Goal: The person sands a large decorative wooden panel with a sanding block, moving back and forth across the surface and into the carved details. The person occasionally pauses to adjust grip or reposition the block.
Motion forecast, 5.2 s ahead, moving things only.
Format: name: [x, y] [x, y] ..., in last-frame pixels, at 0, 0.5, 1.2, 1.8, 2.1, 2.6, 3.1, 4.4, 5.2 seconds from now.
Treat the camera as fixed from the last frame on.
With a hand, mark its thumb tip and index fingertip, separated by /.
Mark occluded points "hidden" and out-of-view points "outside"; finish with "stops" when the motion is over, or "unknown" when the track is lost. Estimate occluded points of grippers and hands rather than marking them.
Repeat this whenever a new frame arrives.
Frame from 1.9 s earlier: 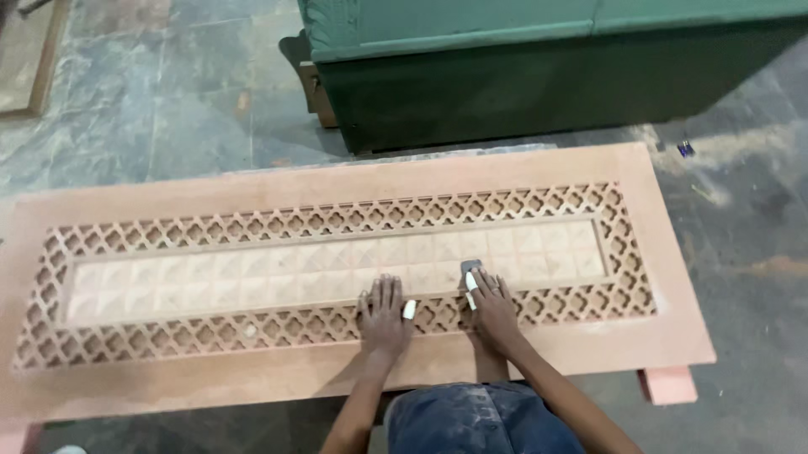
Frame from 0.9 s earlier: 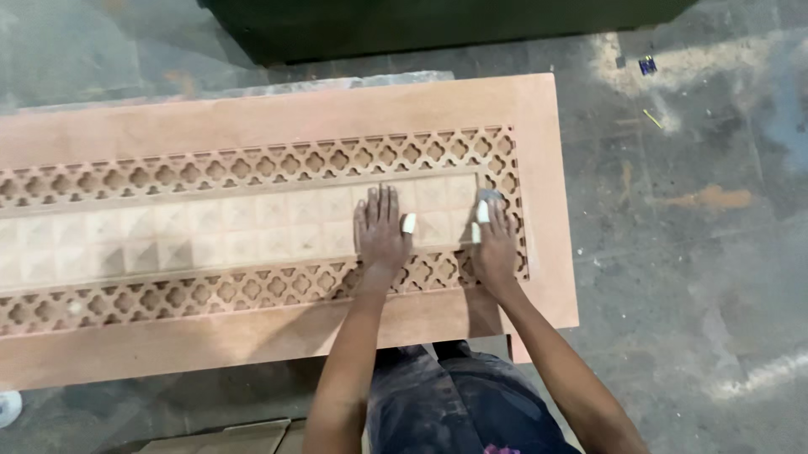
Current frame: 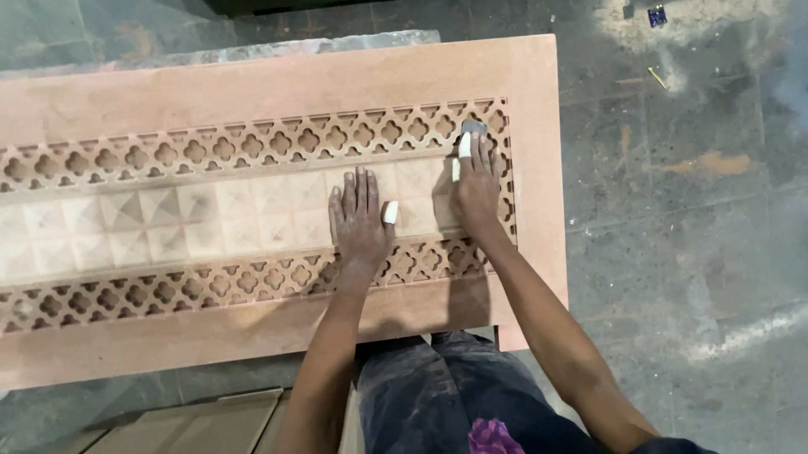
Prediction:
small grey sandpaper piece: [473, 129] [471, 139] [404, 151] [432, 137] [400, 125] [407, 126] [446, 210] [493, 167] [494, 185]
left hand: [393, 212]/[371, 176] [398, 226]/[385, 183] [395, 214]/[380, 179] [397, 223]/[383, 181] [399, 219]/[384, 180] [402, 216]/[389, 177] [401, 209]/[379, 172] [485, 214]/[505, 168] [491, 225]/[505, 187]
right hand: [473, 192]/[474, 161] [441, 175]/[455, 147] [405, 197]/[409, 171] [420, 178]/[424, 154] [394, 177]/[399, 153] [391, 169]/[400, 137] [472, 212]/[455, 197] [493, 241]/[524, 232] [503, 251]/[527, 239]

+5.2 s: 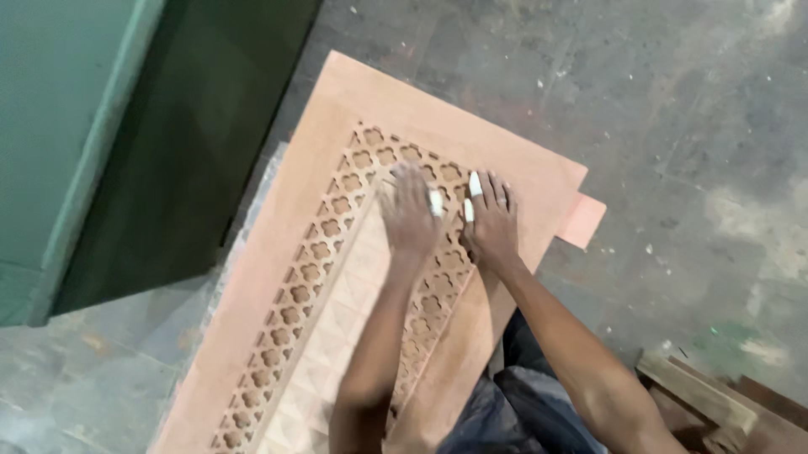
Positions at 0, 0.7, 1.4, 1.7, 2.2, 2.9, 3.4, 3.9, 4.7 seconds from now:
small grey sandpaper piece: [404, 170] [420, 180] [437, 189] [431, 217] [449, 174] [426, 209] [402, 246] [390, 286] [371, 303]
left hand: [438, 196]/[413, 163] [453, 217]/[446, 178] [456, 229]/[457, 190] [452, 240]/[452, 201] [457, 244]/[454, 195] [446, 247]/[437, 210] [430, 290]/[411, 260] [427, 302]/[403, 274] [419, 320]/[388, 295]
right hand: [466, 203]/[474, 174] [468, 202]/[474, 167] [467, 197]/[476, 163] [474, 191]/[478, 156] [479, 190]/[482, 154] [461, 250]/[458, 216] [456, 266]/[457, 237] [461, 266]/[463, 234] [461, 260]/[467, 230]

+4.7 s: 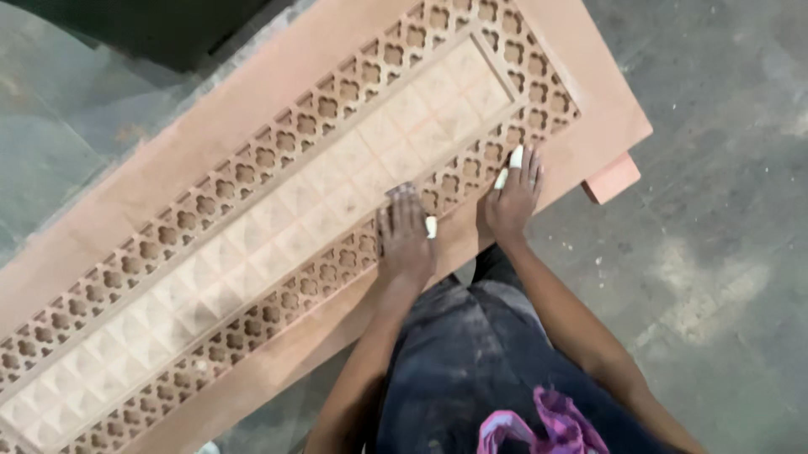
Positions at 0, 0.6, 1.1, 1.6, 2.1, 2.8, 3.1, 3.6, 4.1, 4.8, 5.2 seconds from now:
small grey sandpaper piece: [401, 190] [377, 191] [419, 165] [414, 175] [351, 211] [364, 197] [366, 196] [369, 193] [370, 199] [344, 203] [353, 203]
left hand: [442, 222]/[422, 188] [427, 209]/[397, 183] [449, 190]/[422, 162] [446, 193]/[416, 166] [397, 211]/[366, 195] [405, 209]/[376, 190] [445, 184]/[424, 162] [401, 210]/[372, 189] [412, 207]/[378, 194] [398, 211]/[368, 193] [385, 216]/[352, 201]
right hand: [501, 181]/[520, 153] [504, 190]/[506, 156] [489, 177]/[475, 149] [488, 167]/[472, 138] [490, 167]/[474, 134] [490, 161]/[476, 131] [492, 160]/[474, 128] [493, 157]/[477, 127] stops

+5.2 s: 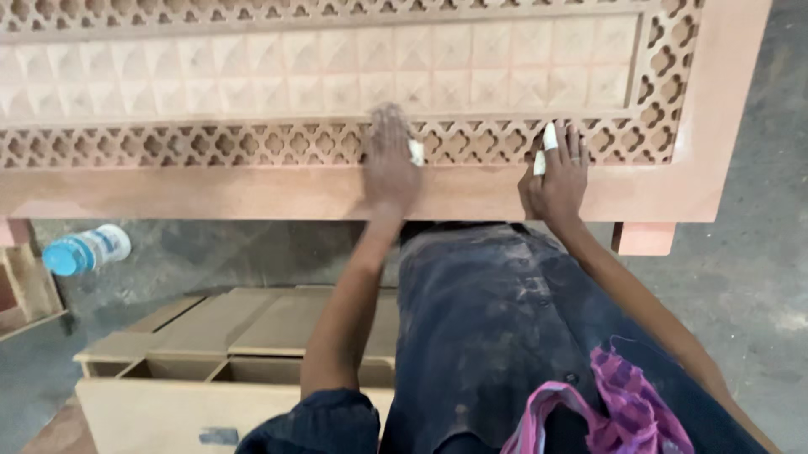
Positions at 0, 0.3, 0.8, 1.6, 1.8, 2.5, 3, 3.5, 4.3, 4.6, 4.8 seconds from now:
small grey sandpaper piece: [385, 112] [349, 112] [407, 107] [452, 128] [434, 160] [425, 130] [395, 132] [371, 130] [336, 124] [356, 115] [294, 109]
left hand: [406, 146]/[386, 109] [397, 148]/[376, 113] [414, 153]/[402, 117] [459, 161]/[454, 131] [419, 169]/[423, 152] [364, 186]/[361, 168] [334, 188]/[317, 161] [323, 184]/[304, 156] [322, 175]/[299, 151] stops
right hand: [547, 164]/[556, 126] [547, 159]/[557, 125] [521, 159]/[530, 126] [521, 152]/[529, 115] [529, 136]/[524, 118] [444, 167]/[443, 134] [362, 176]/[379, 134] [368, 188]/[366, 142] [338, 173]/[329, 132] [345, 168]/[343, 119] [334, 164]/[313, 131]

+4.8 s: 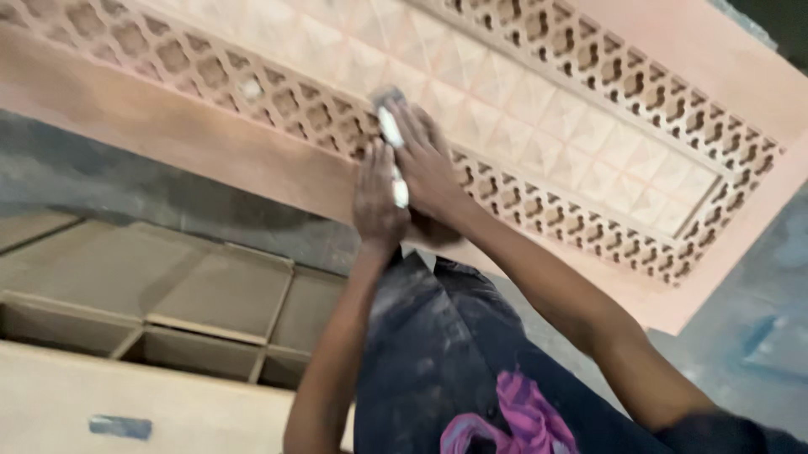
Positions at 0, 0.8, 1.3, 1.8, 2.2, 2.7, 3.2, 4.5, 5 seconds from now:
small grey sandpaper piece: [388, 100] [504, 174] [530, 172] [430, 155] [429, 142] [479, 155] [490, 142] [454, 139] [487, 135]
left hand: [401, 180]/[385, 148] [437, 194]/[433, 166] [474, 184]/[477, 165] [395, 191]/[386, 157] [380, 177]/[387, 135] [413, 168]/[417, 128] [463, 157]/[470, 141] [395, 140]/[398, 101] [398, 152]/[409, 113]
right hand: [410, 172]/[404, 131] [492, 201]/[534, 168] [538, 197]/[537, 169] [418, 199]/[423, 164] [409, 182]/[420, 148] [479, 178]/[490, 154] [497, 149]/[509, 119] [448, 169]/[454, 149] [444, 146]/[453, 134]

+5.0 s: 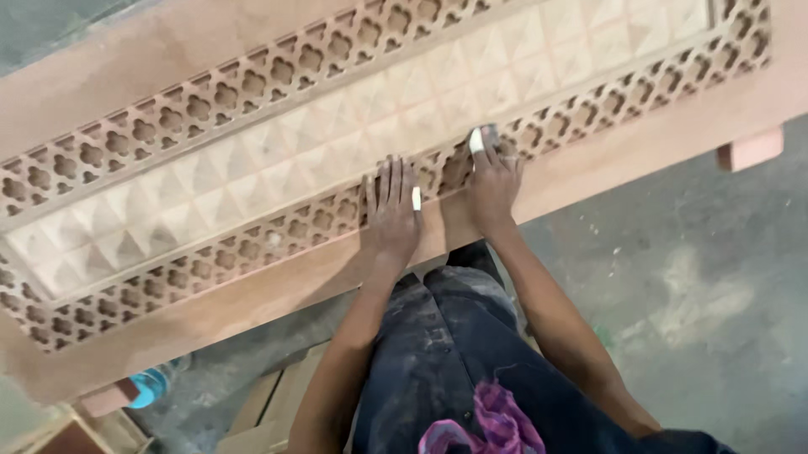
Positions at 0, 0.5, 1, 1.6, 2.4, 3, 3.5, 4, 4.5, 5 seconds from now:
small grey sandpaper piece: [487, 134] [402, 163] [466, 140] [414, 155] [384, 199] hidden hidden hidden [277, 219] [277, 302]
left hand: [416, 199]/[404, 165] [364, 203]/[359, 167] [363, 204]/[358, 170] [362, 204]/[355, 168] [355, 195]/[351, 160] [346, 196]/[349, 163] [328, 197]/[335, 173] [314, 203]/[332, 190] [292, 227]/[290, 208] [280, 297]/[289, 286]
right hand: [452, 169]/[455, 153] [414, 190]/[416, 179] [434, 186]/[435, 170] [397, 198]/[395, 188] [378, 210]/[374, 184] [368, 228]/[378, 191] [333, 220]/[335, 186] [329, 224]/[321, 186] [291, 230]/[286, 194] [261, 321]/[251, 321]

